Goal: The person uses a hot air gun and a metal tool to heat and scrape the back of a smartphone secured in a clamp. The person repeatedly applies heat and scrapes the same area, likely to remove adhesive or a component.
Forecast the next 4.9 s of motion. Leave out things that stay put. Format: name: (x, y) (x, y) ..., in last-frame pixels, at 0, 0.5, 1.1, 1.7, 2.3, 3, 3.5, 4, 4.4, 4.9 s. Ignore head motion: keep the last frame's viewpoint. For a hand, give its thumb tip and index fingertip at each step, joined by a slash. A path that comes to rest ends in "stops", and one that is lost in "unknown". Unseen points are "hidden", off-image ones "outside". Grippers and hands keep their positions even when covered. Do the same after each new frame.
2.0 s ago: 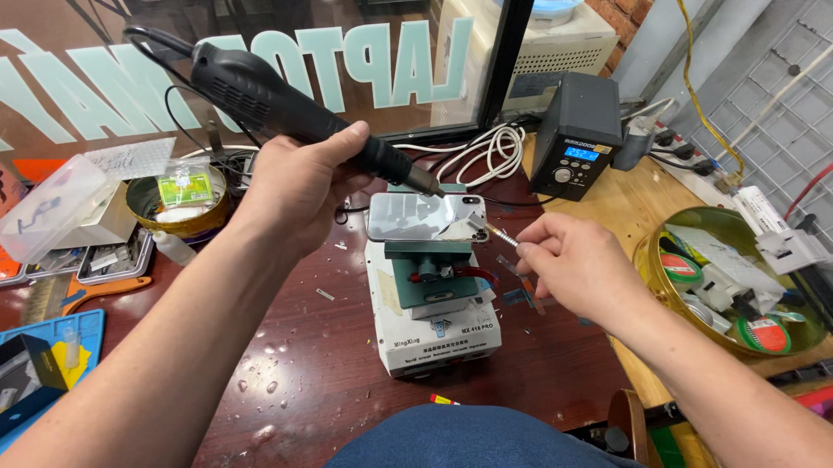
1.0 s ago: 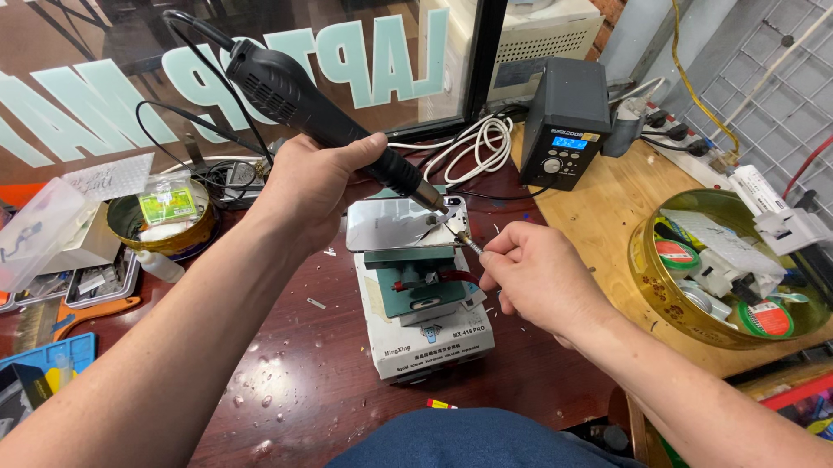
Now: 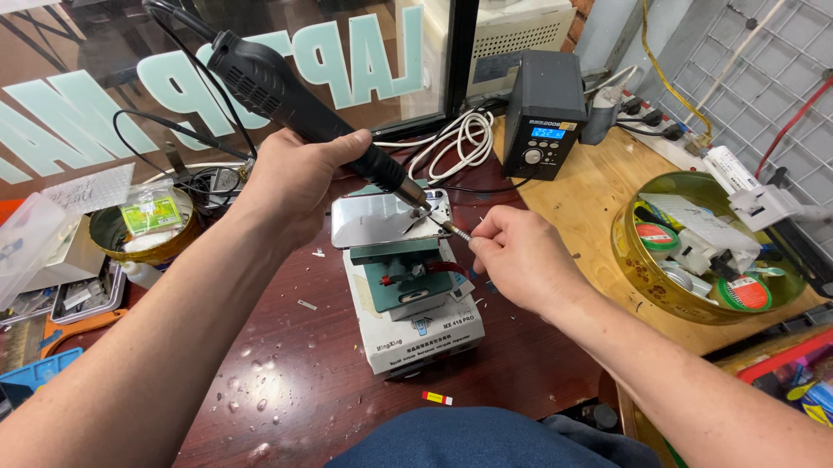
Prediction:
black hot air gun: (312, 120) (308, 117) (303, 118) (305, 118) (303, 117) (305, 118) (304, 118) (286, 111) (265, 166) (216, 252)
metal scraper knife: (466, 237) (468, 236) (464, 238) (466, 238) (466, 236) (455, 241) (462, 241) (516, 211) (517, 212) (486, 241)
left hand: (362, 133)/(359, 135) (359, 134)/(352, 139) (356, 131)/(350, 139) (356, 135)/(352, 141) (356, 131)/(350, 139) (356, 136)/(351, 138) (356, 134)/(352, 139) (337, 118)/(338, 131) (303, 172)/(302, 175) (250, 279)/(255, 277)
right hand: (476, 241)/(478, 247) (476, 240)/(477, 245) (474, 247)/(475, 253) (478, 242)/(479, 249) (476, 244)/(485, 251) (462, 249)/(465, 259) (473, 244)/(473, 250) (515, 207)/(519, 214) (514, 225)/(518, 217) (489, 251)/(490, 246)

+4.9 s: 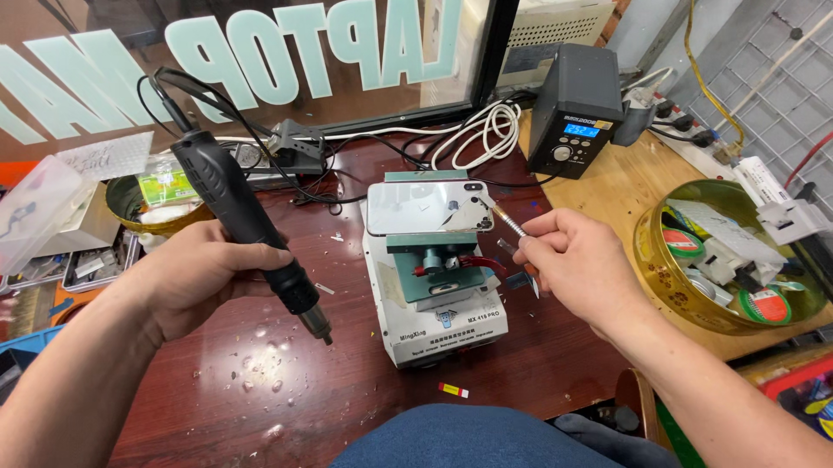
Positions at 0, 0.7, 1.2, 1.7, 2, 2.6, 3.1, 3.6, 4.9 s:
black hot air gun: (247, 224) (257, 120) (279, 120) (335, 114) (333, 117) (330, 117) (345, 112) stops
metal scraper knife: (518, 231) (498, 245) (499, 242) (490, 246) (483, 244) (486, 242) (489, 241) (488, 236) (484, 230)
left hand: (280, 254)/(283, 252) (294, 148)/(295, 153) (313, 106)/(314, 131) (370, 123)/(368, 130) (371, 125)/(367, 130) (370, 124)/(365, 129) (383, 120)/(377, 126) stops
right hand: (522, 241)/(521, 237) (496, 259)/(501, 248) (502, 253)/(502, 242) (495, 260)/(498, 251) (490, 260)/(495, 252) (493, 254)/(498, 249) (493, 254)/(499, 248) (493, 248)/(499, 243) (487, 238)/(489, 236)

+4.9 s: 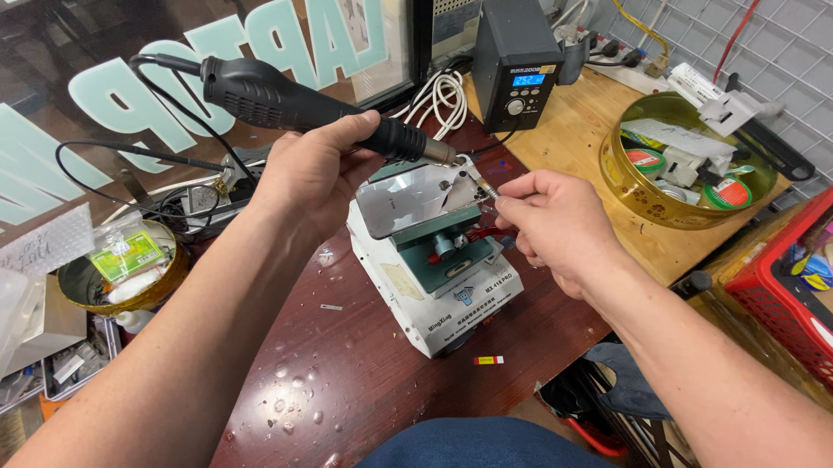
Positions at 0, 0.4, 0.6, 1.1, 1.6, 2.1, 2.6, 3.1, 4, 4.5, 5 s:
black hot air gun: (325, 117) (327, 114) (326, 114) (328, 111) (322, 109) (329, 109) (331, 111) (331, 108) (328, 105) (331, 106) (342, 108)
metal scraper knife: (495, 195) (493, 194) (492, 193) (492, 190) (511, 185) (493, 192) (493, 193) (488, 190) (490, 187) (486, 187) (494, 187)
left hand: (369, 115)/(359, 121) (369, 113)/(359, 121) (369, 113)/(361, 122) (372, 110)/(363, 117) (364, 107)/(357, 120) (374, 111)/(363, 117) (374, 111)/(363, 119) (374, 109)/(364, 117) (372, 108)/(357, 113) (376, 111)/(357, 114) (386, 114)/(367, 115)
right hand: (501, 202)/(500, 199) (501, 200)/(501, 201) (499, 198)/(499, 200) (500, 194)/(499, 197) (515, 193)/(516, 188) (498, 200)/(499, 199) (499, 200)/(499, 199) (496, 196)/(493, 199) (499, 194)/(497, 197) (492, 193)/(493, 198) (502, 191)/(502, 197)

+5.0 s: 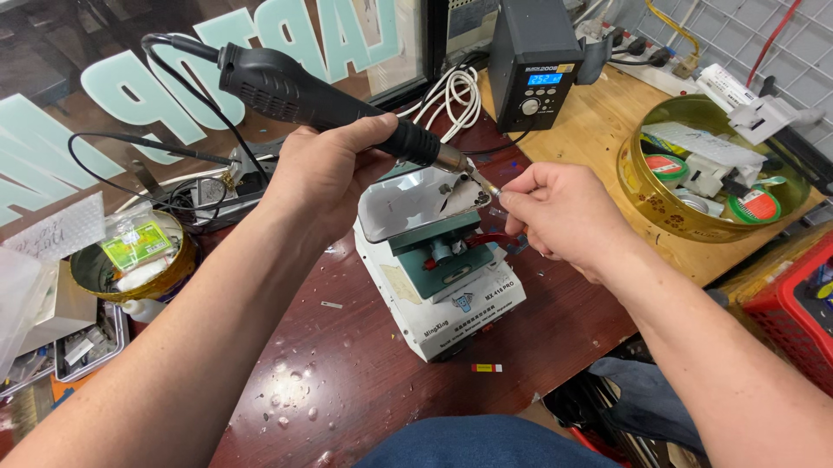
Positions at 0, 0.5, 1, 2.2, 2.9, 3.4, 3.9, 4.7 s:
black hot air gun: (341, 112) (281, 110) (256, 150) (304, 125) (332, 110) (329, 101) stops
metal scraper knife: (497, 194) (514, 188) (513, 198) (502, 199) stops
left hand: (386, 119)/(368, 118) (324, 101)/(325, 109) (286, 125)/(302, 148) (351, 115)/(341, 121) (386, 118)/(366, 120) (386, 111)/(368, 110) (385, 110)/(360, 107) (389, 109)/(367, 105)
right hand: (505, 199)/(506, 205) (523, 199)/(519, 189) (521, 207)/(516, 201) (513, 204)/(511, 199) (513, 204)/(511, 200) (515, 202)/(514, 195) (512, 197)/(509, 194) (513, 205)/(513, 202)

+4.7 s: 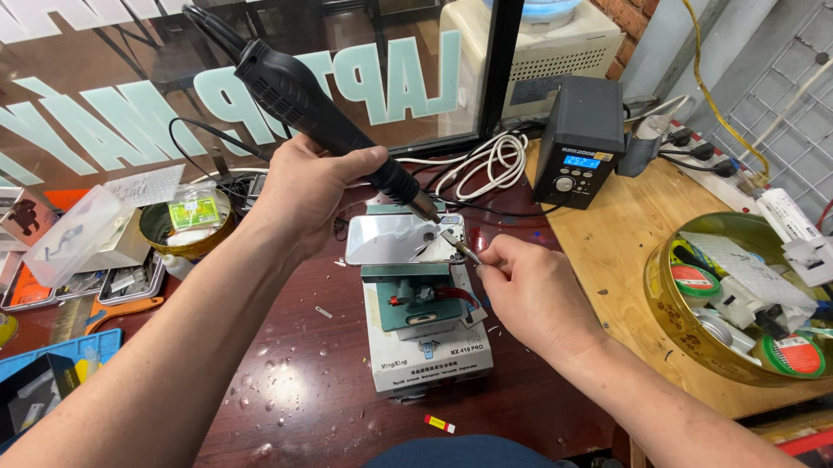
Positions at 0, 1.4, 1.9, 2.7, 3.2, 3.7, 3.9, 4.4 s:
black hot air gun: (332, 130) (324, 126) (333, 128) (341, 128) (290, 139) (194, 281) (198, 259) (270, 190)
metal scraper knife: (475, 259) (494, 255) (484, 254) (479, 249) (510, 255) (500, 271) (491, 267) (484, 256)
left hand: (379, 153)/(365, 145) (373, 150)/(357, 143) (382, 148)/(367, 142) (385, 151)/(374, 142) (337, 158)/(327, 156) (223, 308)/(226, 287) (233, 270)/(241, 253) (312, 196)/(301, 193)
right hand: (485, 269)/(487, 266) (498, 264)/(500, 262) (489, 262)/(490, 264) (481, 258)/(482, 261) (511, 267)/(521, 268) (505, 274)/(506, 275) (499, 271)/(500, 273) (493, 258)/(494, 261)

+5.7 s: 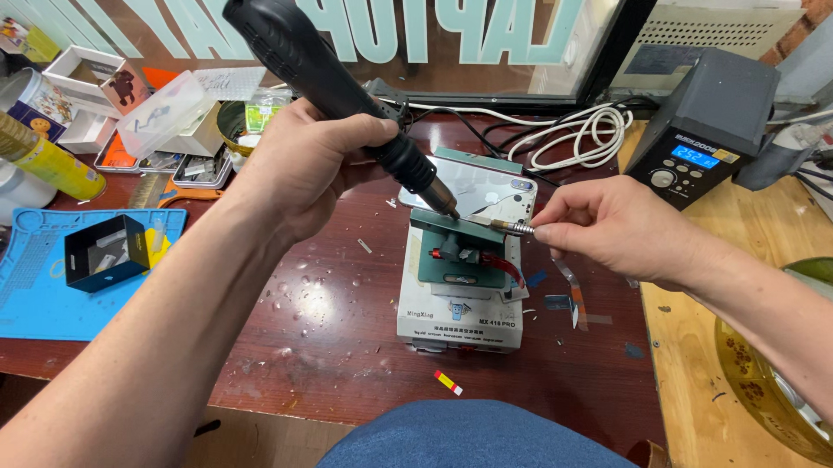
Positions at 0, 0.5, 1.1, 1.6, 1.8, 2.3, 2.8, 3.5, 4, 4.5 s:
black hot air gun: (341, 104) (320, 106) (356, 94) (310, 109) (260, 167) (253, 164) (247, 149) (249, 150) (249, 146) (263, 152)
metal scraper knife: (526, 230) (533, 227) (526, 228) (510, 221) (532, 197) (551, 254) (588, 151) (543, 204) (546, 217) (549, 242)
white smartphone: (474, 191) (474, 191) (474, 191) (474, 191) (474, 191) (474, 191) (474, 191) (458, 196) stops
left hand: (387, 126)/(374, 119) (363, 130)/(353, 125) (404, 126)/(387, 113) (357, 132)/(347, 124) (292, 192)/(290, 178) (294, 190)/(283, 181) (284, 178)/(274, 169) (277, 178)/(274, 170) (278, 176)/(273, 169) (295, 183)/(289, 176)
right hand: (539, 231)/(539, 242) (543, 231)/(546, 233) (533, 230)/(537, 238) (525, 224)/(516, 226) (538, 202)/(534, 200) (529, 267)/(543, 275) (560, 161)/(562, 180) (510, 220)/(524, 209) (530, 232)/(529, 231) (505, 255)/(520, 254)

